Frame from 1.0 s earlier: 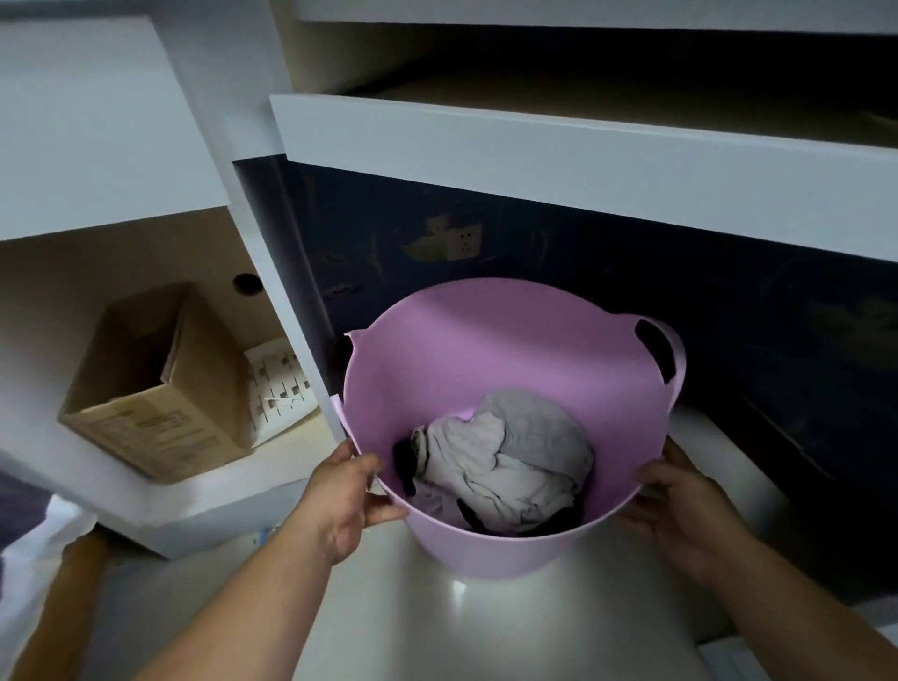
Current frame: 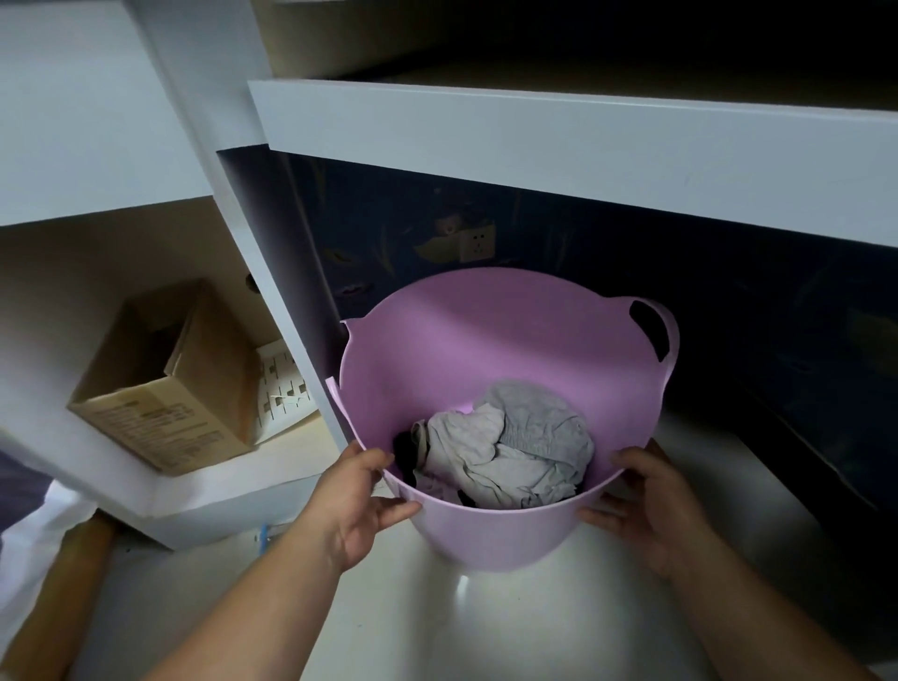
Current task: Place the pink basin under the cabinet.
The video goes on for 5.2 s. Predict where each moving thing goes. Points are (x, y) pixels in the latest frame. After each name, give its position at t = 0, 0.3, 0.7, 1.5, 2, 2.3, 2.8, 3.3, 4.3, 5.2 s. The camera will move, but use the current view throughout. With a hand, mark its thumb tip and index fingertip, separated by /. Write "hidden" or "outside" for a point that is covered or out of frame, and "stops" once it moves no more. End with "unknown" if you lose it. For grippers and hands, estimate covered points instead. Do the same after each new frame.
pink plastic basin with clothes: (501, 413) (493, 397) (475, 377) (454, 350) (451, 343) stops
left hand: (391, 465)/(401, 442) (396, 446)/(403, 430) (399, 423)/(400, 413) (388, 393)/(386, 381) (384, 378)/(380, 368) (385, 375)/(380, 367) (386, 365)/(377, 354) stops
right hand: (605, 462)/(601, 428) (593, 434)/(593, 404) (563, 395)/(564, 376) (521, 360)/(527, 347) (512, 345)/(519, 335) (513, 345)/(519, 338) (514, 347)/(524, 337) stops

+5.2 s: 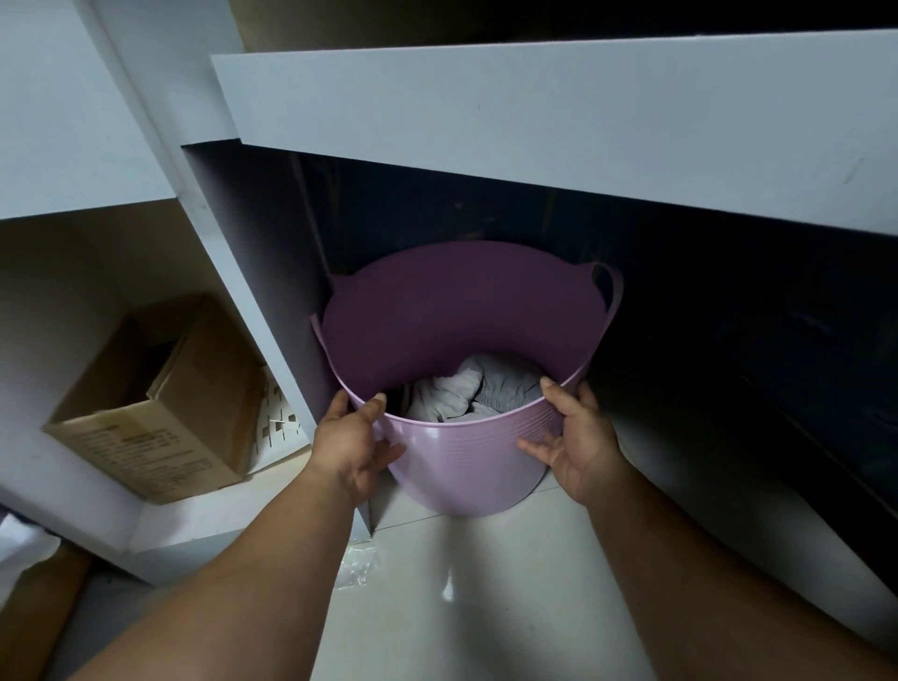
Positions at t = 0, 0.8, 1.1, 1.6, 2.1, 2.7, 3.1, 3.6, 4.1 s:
left hand: (385, 397)/(379, 381) (382, 399)/(378, 383) (383, 401)/(380, 385) (384, 401)/(381, 384) (382, 399)/(380, 385) (383, 394)/(380, 393) (394, 406)/(387, 388) stops

